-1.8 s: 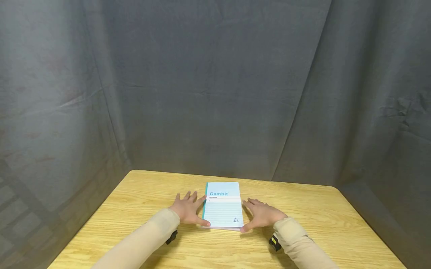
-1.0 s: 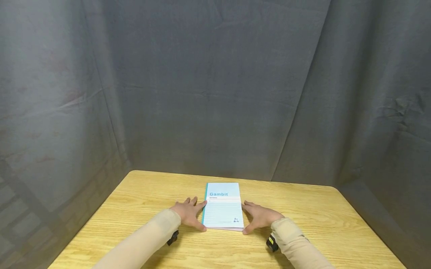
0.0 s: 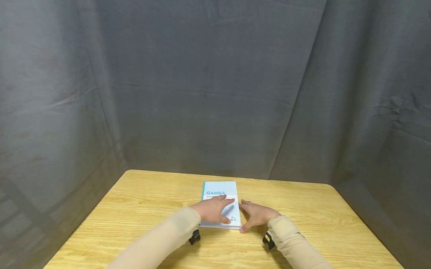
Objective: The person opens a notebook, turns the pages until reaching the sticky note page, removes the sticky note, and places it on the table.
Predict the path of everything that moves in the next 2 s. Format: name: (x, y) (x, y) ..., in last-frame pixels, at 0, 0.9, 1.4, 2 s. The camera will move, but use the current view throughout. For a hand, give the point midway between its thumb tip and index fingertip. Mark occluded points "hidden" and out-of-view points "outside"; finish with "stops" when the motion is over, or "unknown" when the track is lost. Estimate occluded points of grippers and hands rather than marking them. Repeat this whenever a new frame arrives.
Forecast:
left hand: (235, 214) (241, 227) (241, 228) (240, 216)

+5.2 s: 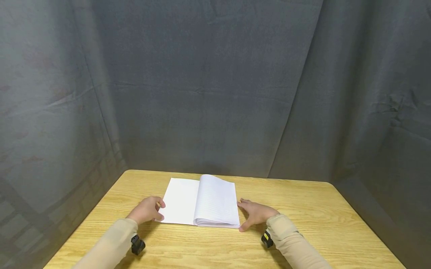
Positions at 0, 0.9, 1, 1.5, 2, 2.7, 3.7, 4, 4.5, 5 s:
left hand: (164, 217) (164, 219) (164, 219) (169, 197) (205, 197) (223, 219) (222, 226) (221, 221) stops

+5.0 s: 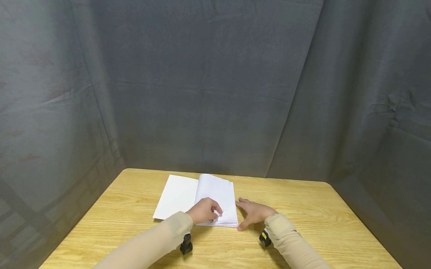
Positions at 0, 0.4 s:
left hand: (221, 220) (218, 207)

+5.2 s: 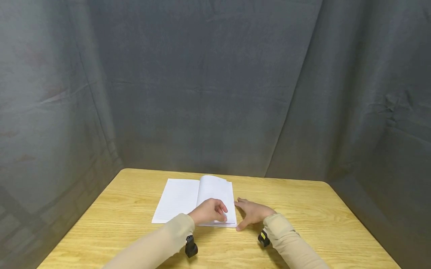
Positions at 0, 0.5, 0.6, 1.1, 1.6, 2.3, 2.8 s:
left hand: (228, 220) (226, 225) (226, 225) (226, 220) (224, 222) (226, 215) (212, 197)

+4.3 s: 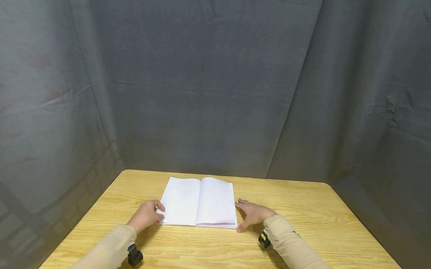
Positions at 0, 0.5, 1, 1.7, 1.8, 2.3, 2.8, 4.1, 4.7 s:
left hand: (163, 218) (163, 221) (163, 221) (163, 221) (162, 221) (171, 201) (212, 194) (226, 225) (226, 224)

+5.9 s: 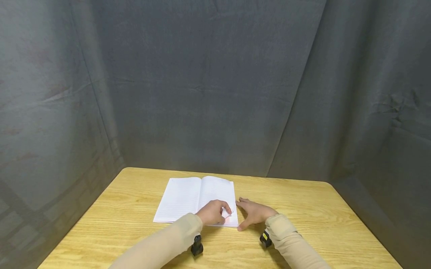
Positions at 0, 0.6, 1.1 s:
left hand: (229, 222) (226, 209) (208, 198)

